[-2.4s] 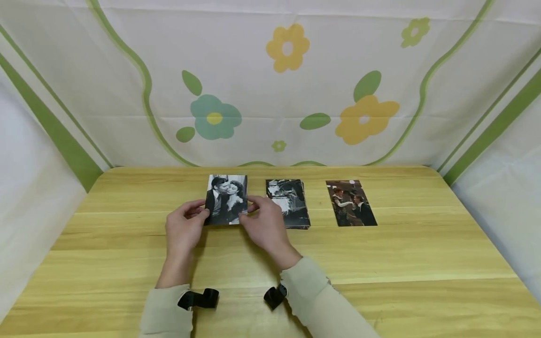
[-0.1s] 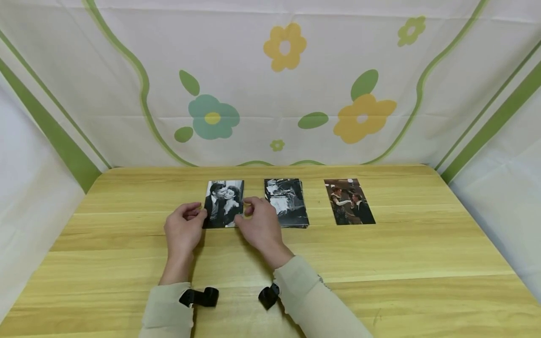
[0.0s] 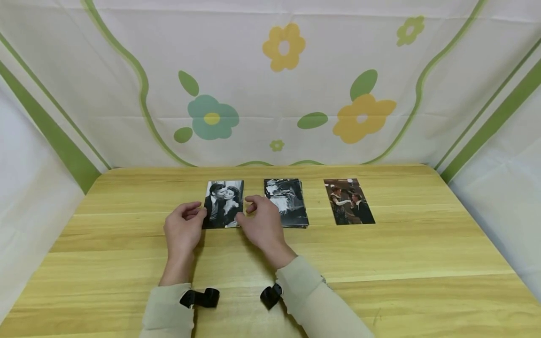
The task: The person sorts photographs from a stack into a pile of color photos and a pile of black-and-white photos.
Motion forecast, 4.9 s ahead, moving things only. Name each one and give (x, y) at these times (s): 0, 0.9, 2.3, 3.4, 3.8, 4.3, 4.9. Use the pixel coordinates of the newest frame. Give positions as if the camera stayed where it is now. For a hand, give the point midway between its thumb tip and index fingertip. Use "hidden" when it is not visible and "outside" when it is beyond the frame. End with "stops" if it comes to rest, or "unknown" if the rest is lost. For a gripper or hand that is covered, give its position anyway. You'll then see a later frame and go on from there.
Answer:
left hand: (201, 207) (262, 211) (270, 213) (270, 213) (271, 209) (267, 203) (265, 199)
right hand: (241, 208) (314, 202) (304, 212) (304, 213) (304, 209) (305, 203) (304, 202)

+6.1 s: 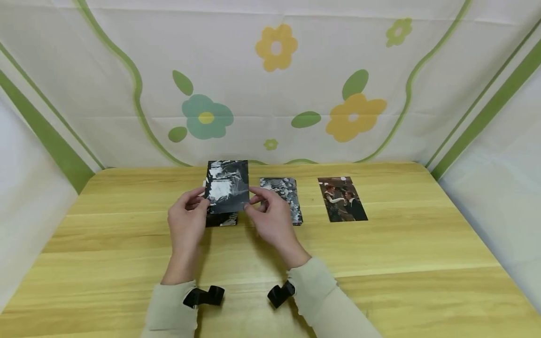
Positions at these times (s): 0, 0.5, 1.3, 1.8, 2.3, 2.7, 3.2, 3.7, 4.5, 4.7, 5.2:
dark black-and-white photo with a white patch: (227, 186) (219, 190) (218, 202) stops
left hand: (204, 195) (196, 198) (196, 210) (196, 210) (197, 205) (219, 200) (260, 212) (264, 216) (265, 211) stops
right hand: (246, 198) (237, 202) (234, 214) (233, 215) (233, 214) (254, 203) (300, 202) (305, 205) (296, 208) stops

